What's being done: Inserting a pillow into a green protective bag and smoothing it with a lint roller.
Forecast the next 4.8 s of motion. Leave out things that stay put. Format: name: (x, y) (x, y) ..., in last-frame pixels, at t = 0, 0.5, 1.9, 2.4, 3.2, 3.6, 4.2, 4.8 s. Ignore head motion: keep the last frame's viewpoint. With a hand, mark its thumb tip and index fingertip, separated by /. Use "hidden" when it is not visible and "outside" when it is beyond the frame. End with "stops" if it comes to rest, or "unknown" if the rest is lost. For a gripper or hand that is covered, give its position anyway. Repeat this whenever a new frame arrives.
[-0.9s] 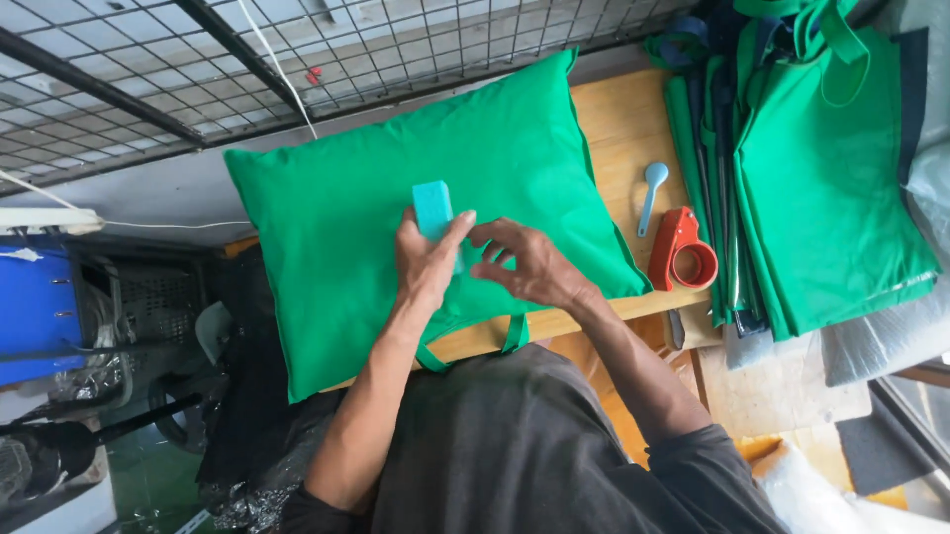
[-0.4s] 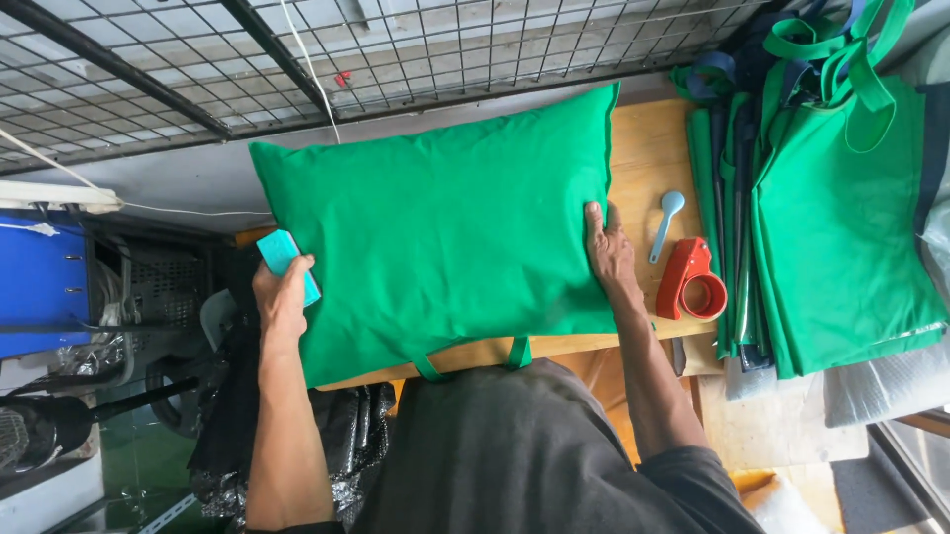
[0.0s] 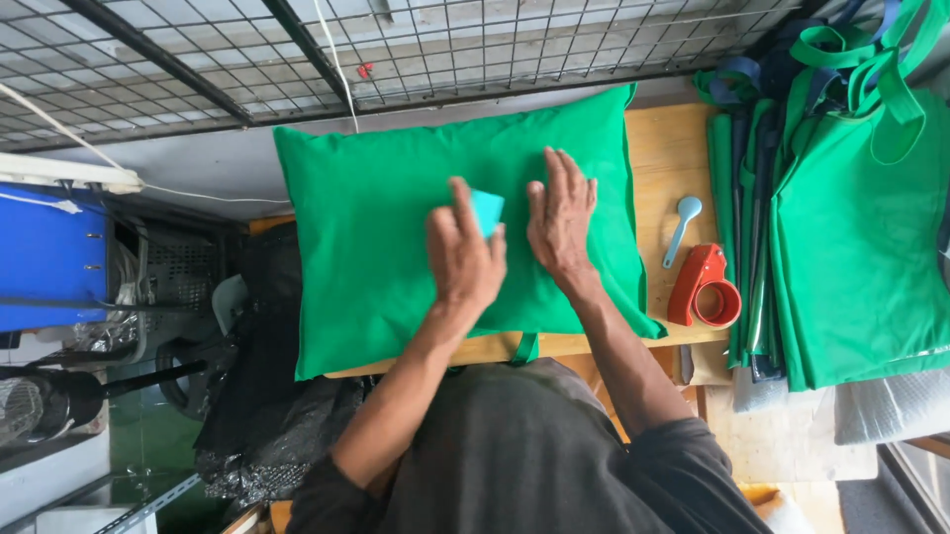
turquoise lint brush: (482, 212) (315, 208) (297, 254) (484, 251) (495, 268) (300, 294) (494, 287) (446, 311)
left hand: (499, 230)/(457, 179) (334, 213)/(303, 186) (302, 263)/(287, 247) (498, 276)/(492, 236) (509, 286)/(499, 255) (321, 300)/(283, 284) (502, 301)/(496, 279) (460, 323)/(436, 300)
right hand: (535, 185)/(547, 152) (517, 195)/(528, 162) (527, 194)/(535, 161) (530, 192)/(537, 159) stops

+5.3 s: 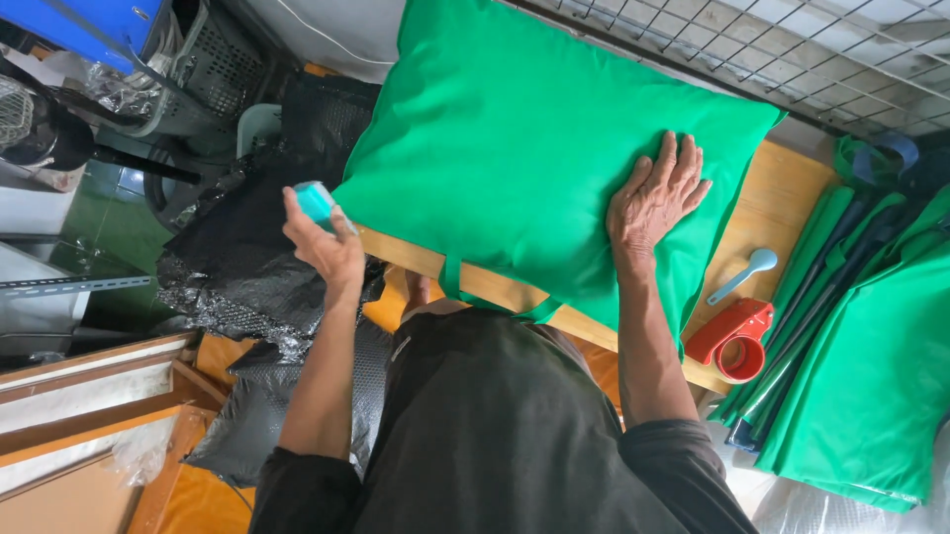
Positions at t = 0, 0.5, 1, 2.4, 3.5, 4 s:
turquoise lint brush: (313, 203) (406, 190) (469, 95) (394, 41) (554, 15) outside
left hand: (334, 211)/(286, 190) (419, 209)/(399, 170) (475, 120)/(452, 66) (400, 54)/(378, 33) (554, 39)/outside (441, 9)/outside
right hand: (646, 161)/(670, 134) (643, 164)/(668, 136) (643, 170)/(668, 141) (664, 183)/(728, 193) (671, 163)/(723, 138) (629, 152)/(656, 126)

